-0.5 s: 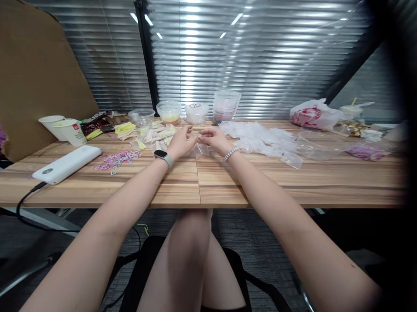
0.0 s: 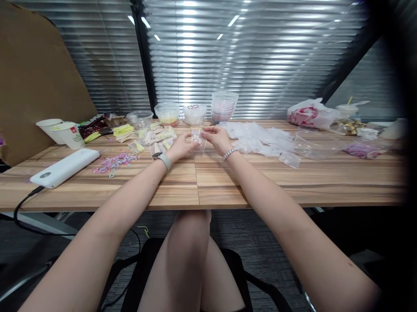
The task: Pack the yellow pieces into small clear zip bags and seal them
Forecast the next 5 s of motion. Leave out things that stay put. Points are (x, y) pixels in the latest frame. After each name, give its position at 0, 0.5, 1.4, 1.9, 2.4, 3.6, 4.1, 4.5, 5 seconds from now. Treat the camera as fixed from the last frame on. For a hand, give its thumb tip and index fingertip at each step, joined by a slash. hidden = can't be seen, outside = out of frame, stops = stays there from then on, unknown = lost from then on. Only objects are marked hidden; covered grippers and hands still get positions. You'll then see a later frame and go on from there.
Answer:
left hand: (202, 143)/(200, 135) (201, 146)/(200, 138) (201, 146)/(199, 143) (198, 138)/(200, 142) (192, 129)/(204, 139) (202, 138)/(208, 143) (200, 139)/(198, 138) (197, 145)/(193, 129) (197, 145)/(195, 135)
right hand: (201, 133)/(204, 129) (201, 134)/(205, 130) (200, 133)/(202, 130) (200, 131)/(201, 137) (196, 135)/(194, 140) (194, 150)/(190, 149) (194, 148)/(190, 143) unknown

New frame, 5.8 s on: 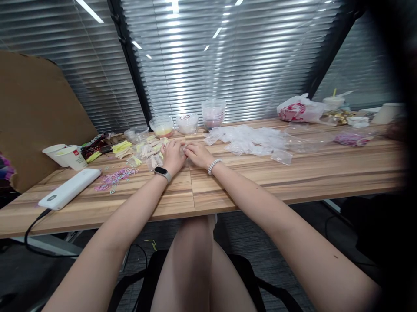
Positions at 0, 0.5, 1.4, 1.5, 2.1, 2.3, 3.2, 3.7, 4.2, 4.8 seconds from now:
left hand: (185, 152)/(185, 145) (184, 152)/(186, 148) (186, 157)/(187, 149) (188, 158)/(187, 148) (211, 170)/(207, 170) (214, 175)/(210, 174) (215, 175)/(210, 175) (214, 174)/(206, 177) (214, 175)/(206, 176) (209, 169)/(205, 167)
right hand: (185, 150)/(185, 154) (184, 153)/(182, 152) (185, 155)/(183, 155) (186, 154)/(184, 154) (199, 136)/(200, 140) (187, 146)/(193, 152) (189, 159)/(185, 149) (235, 130)/(234, 131) (235, 136)/(234, 131) (199, 158)/(199, 157)

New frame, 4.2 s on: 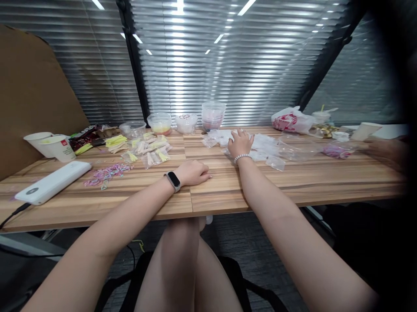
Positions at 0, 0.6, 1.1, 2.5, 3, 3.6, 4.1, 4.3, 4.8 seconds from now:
small clear zip bag: hidden hidden hidden (213, 133) (187, 145) (190, 150) (195, 153) (195, 152) (188, 149)
bunch of yellow pieces: hidden hidden hidden (290, 150) (290, 150) (290, 150) (268, 134) (258, 126) (227, 103)
left hand: (213, 176)/(203, 177) (208, 170)/(203, 168) (207, 171)/(202, 168) (204, 159)/(199, 144) (195, 148)/(189, 140) (197, 153)/(192, 143) (199, 158)/(197, 147) (200, 158)/(198, 147) (194, 152)/(190, 140)
right hand: (233, 140)/(233, 134) (197, 159)/(197, 157) (200, 151)/(200, 143) (219, 133)/(220, 124) (189, 146)/(187, 139) unknown

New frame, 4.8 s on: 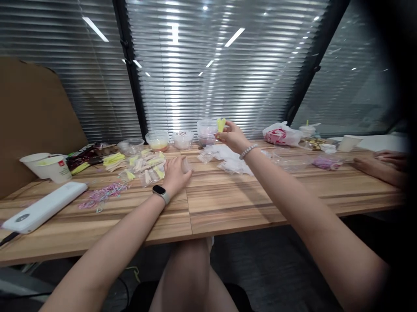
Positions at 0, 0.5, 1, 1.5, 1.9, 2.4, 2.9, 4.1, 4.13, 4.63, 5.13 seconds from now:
small clear zip bag: (186, 166) (188, 167) (189, 168) (187, 165) (188, 165) (188, 164) (189, 165) (188, 164) (188, 164) (159, 153) (145, 165)
bunch of yellow pieces: (222, 126) (209, 155) (205, 157) (196, 163) (205, 160) (199, 160) (198, 162) (189, 164) (188, 164) (159, 151) (145, 164)
left hand: (192, 169)/(188, 157) (192, 170)/(184, 155) (195, 173)/(187, 159) (192, 167)/(184, 156) (193, 170)/(186, 157) (195, 169)/(186, 156) (196, 170)/(187, 157) (190, 167)/(188, 156) (189, 166)/(187, 155) (159, 149)/(159, 149) unknown
right hand: (216, 137)/(221, 123) (197, 161)/(207, 146) (200, 154)/(202, 149) (194, 167)/(195, 160) (199, 162)/(200, 141) (197, 153)/(200, 151) (198, 154)/(201, 153) (186, 165)/(198, 145) (186, 165)/(198, 146) (191, 163)/(199, 150) (189, 167)/(196, 153)

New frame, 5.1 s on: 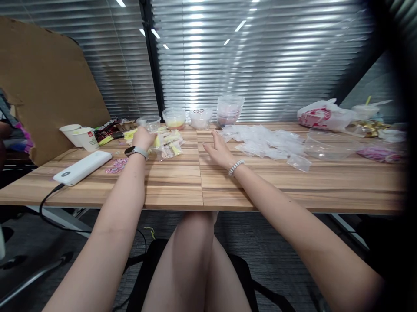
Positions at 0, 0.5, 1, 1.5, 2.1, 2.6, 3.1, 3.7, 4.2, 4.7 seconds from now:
small clear zip bag: (160, 139) (149, 149) stops
bunch of yellow pieces: (160, 139) (150, 149) stops
right hand: (203, 144)/(212, 130) (199, 154)/(207, 136) (199, 158)/(200, 151) (202, 157)/(204, 156) (202, 159)/(204, 159) (202, 159)/(205, 160) (202, 159)/(204, 158) (204, 158)/(206, 158) (205, 158)/(206, 159) (203, 159)/(203, 158)

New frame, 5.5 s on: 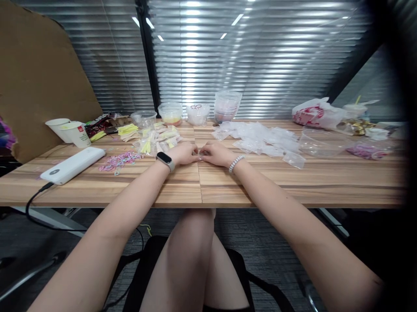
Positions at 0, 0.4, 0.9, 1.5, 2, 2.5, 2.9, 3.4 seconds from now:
small clear zip bag: hidden hidden hidden (242, 144) (248, 128) (211, 136) (207, 138) (204, 141)
left hand: (202, 158)/(199, 154) (201, 158)/(198, 155) (198, 157)/(198, 154) (200, 156)/(197, 152) (201, 155)/(199, 150) (207, 140)/(204, 132) (211, 140)/(213, 139) (208, 144)/(214, 134)
right hand: (200, 157)/(200, 156) (200, 157)/(201, 156) (221, 143)/(223, 138) (241, 147)/(249, 137) (241, 130)/(251, 122) (208, 139)/(210, 125) (206, 140)/(207, 125) (200, 146)/(206, 120)

